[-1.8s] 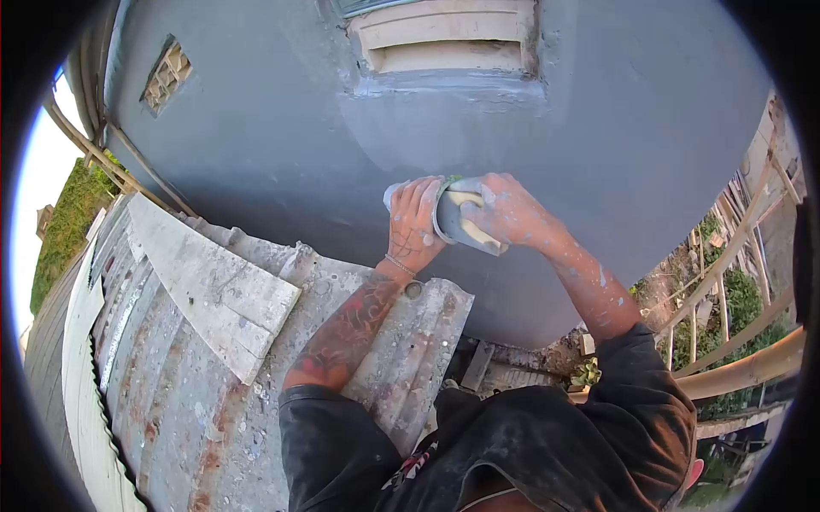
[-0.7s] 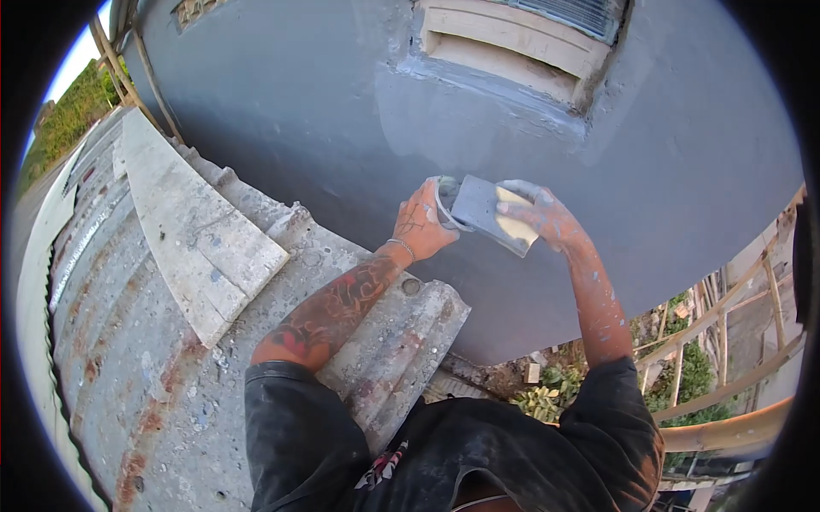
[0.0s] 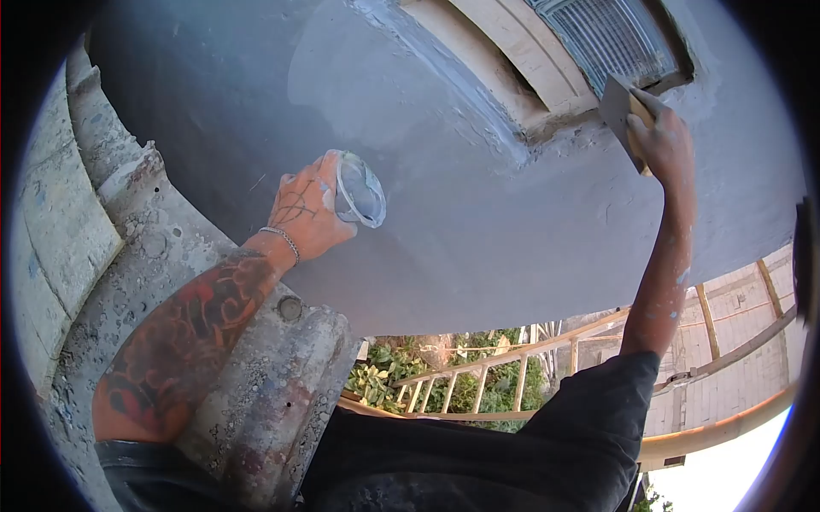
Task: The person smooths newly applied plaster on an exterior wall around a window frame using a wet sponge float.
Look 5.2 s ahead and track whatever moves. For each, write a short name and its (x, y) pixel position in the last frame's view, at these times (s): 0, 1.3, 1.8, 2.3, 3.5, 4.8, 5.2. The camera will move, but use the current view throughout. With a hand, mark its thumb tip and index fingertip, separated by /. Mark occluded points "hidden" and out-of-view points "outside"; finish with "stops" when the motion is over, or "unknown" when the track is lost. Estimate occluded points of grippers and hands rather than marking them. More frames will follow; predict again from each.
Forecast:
gray trowel with yellow handle: (625, 122) (558, 110) (582, 98) (550, 108) (535, 115) (550, 107) (529, 100)
left hand: (344, 220)/(334, 156) (342, 224)/(333, 162) (343, 225)/(337, 167) (343, 227)/(338, 173) stops
right hand: (633, 115)/(636, 88) (582, 102)/(569, 92) (601, 82)/(597, 84) (571, 90)/(574, 90) (549, 98)/(542, 92) (561, 105)/(558, 104) (540, 106)/(541, 105)

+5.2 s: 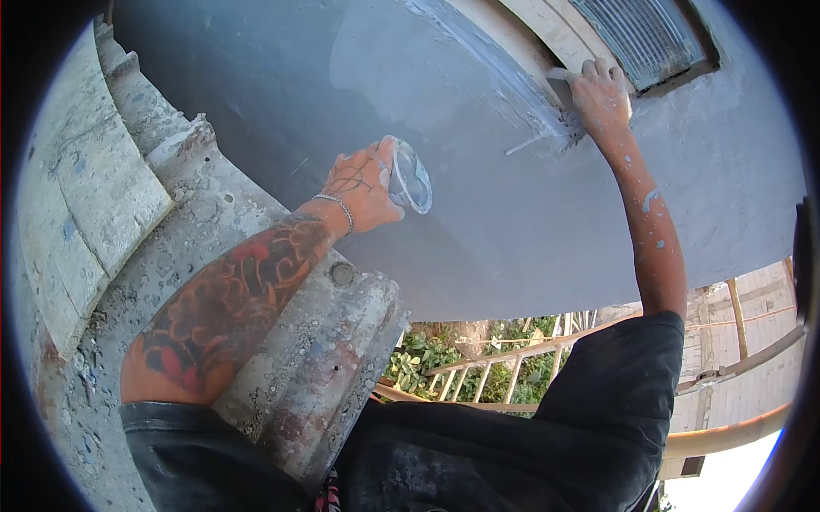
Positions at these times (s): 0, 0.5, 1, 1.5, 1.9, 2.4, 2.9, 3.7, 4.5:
gray trowel with yellow handle: (568, 84) (545, 106) (464, 188) (462, 180) (563, 141) (526, 124) (499, 107) (511, 114) (565, 121)
right hand: (579, 90)/(579, 90) (565, 102)/(566, 101) (474, 201)/(479, 184) (470, 193)/(477, 177) (555, 152)/(572, 143) (520, 134)/(536, 128) (493, 113)/(507, 109) (515, 118)/(529, 113) (580, 112)/(574, 108)

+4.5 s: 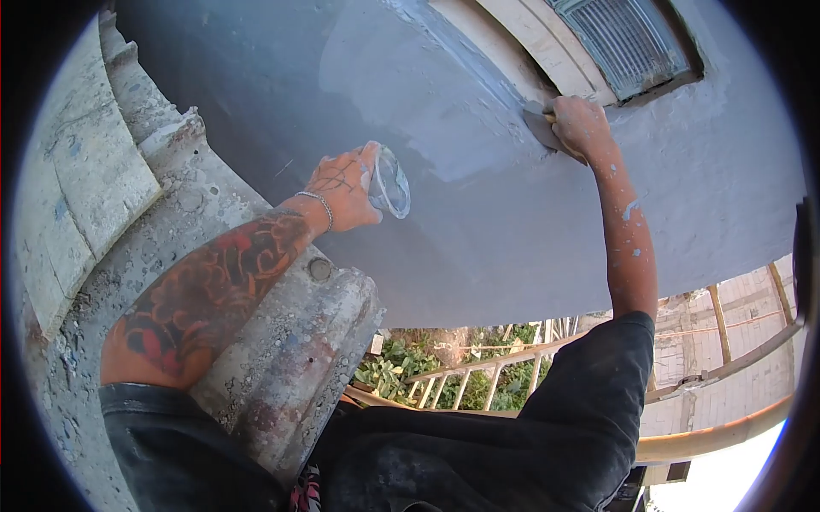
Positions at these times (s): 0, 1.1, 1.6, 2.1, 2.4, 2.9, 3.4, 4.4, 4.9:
gray trowel with yellow handle: (546, 129) (547, 123) (552, 117) (561, 104) (559, 122) (566, 129) (712, 98) (650, 72) (635, 145)
right hand: (561, 120)/(555, 117) (557, 107)/(556, 106) (554, 99)/(556, 101) (572, 107)/(574, 107) (570, 124)/(572, 125) (570, 151)/(570, 140) (725, 103)/(743, 116) (662, 89)/(651, 79) (671, 152)/(657, 133)

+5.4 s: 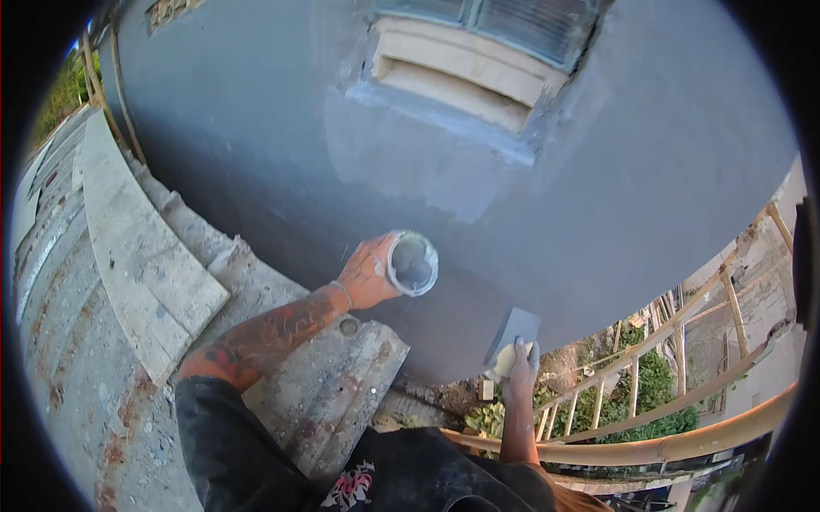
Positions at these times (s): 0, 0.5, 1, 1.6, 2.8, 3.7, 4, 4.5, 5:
plastic cup of plaster: (407, 264) (402, 256) (405, 247) (409, 257) (397, 246) (405, 249) (406, 251) stops
gray trowel with yellow handle: (511, 343) (463, 283) (442, 305) (436, 315) (422, 259) (497, 189) outside outside outside
left hand: (405, 288)/(401, 234) (410, 272)/(414, 228) (405, 259)/(416, 226) (409, 265)/(424, 236) (412, 267)/(424, 232) (403, 276)/(390, 226) (403, 281)/(393, 231) stops
right hand: (521, 340)/(524, 333) (467, 288)/(487, 264) (449, 300)/(454, 288) (443, 308)/(449, 296) (436, 268)/(432, 247) (502, 179)/(501, 166) (612, 22)/(623, 2) outside outside/(576, 4)

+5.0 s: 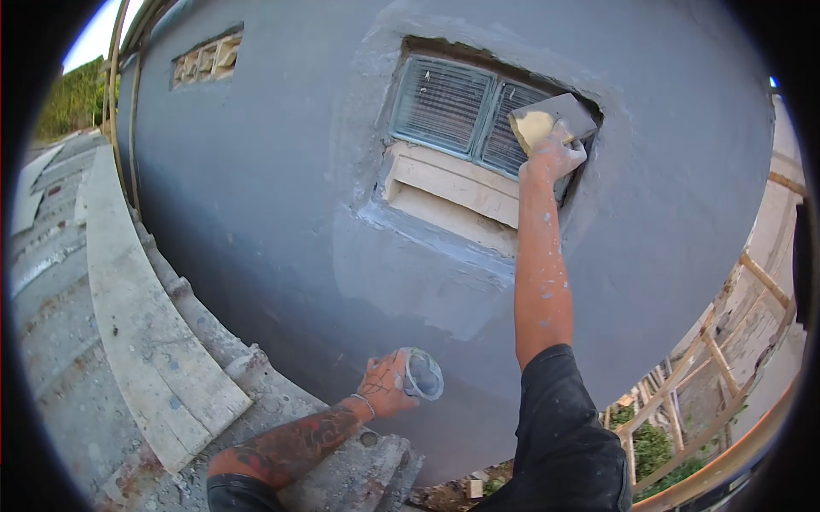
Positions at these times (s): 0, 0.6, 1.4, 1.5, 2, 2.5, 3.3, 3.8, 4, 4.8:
gray trowel with yellow handle: (551, 124) (504, 86) (475, 74) (446, 67) (485, 74) (564, 106) (497, 73) (405, 31) (434, 45) (493, 67)
right hand: (561, 120)/(570, 136) (515, 90)/(528, 97) (493, 79)/(508, 87) (455, 72)/(471, 75) (495, 77)/(513, 85) (574, 113)/(584, 128) (504, 80)/(517, 90) (413, 48)/(418, 28) (442, 51)/(443, 44) (505, 67)/(503, 57)

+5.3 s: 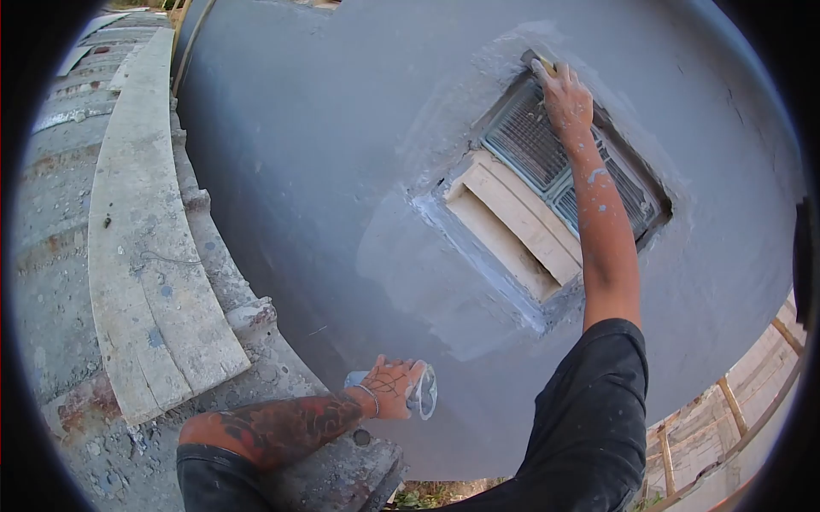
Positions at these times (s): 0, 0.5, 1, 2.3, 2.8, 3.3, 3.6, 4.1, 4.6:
gray trowel with yellow handle: (539, 65) (563, 95) (537, 68) (588, 99) (564, 72) (666, 221) (587, 128) (521, 86) (520, 85)
right hand: (549, 81)/(538, 63) (564, 100)/(567, 101) (543, 79)/(543, 74) (594, 110)/(596, 108) (571, 83)/(573, 81) (668, 227)/(679, 214) (591, 129)/(610, 121) (531, 74)/(532, 77) (532, 76)/(533, 77)

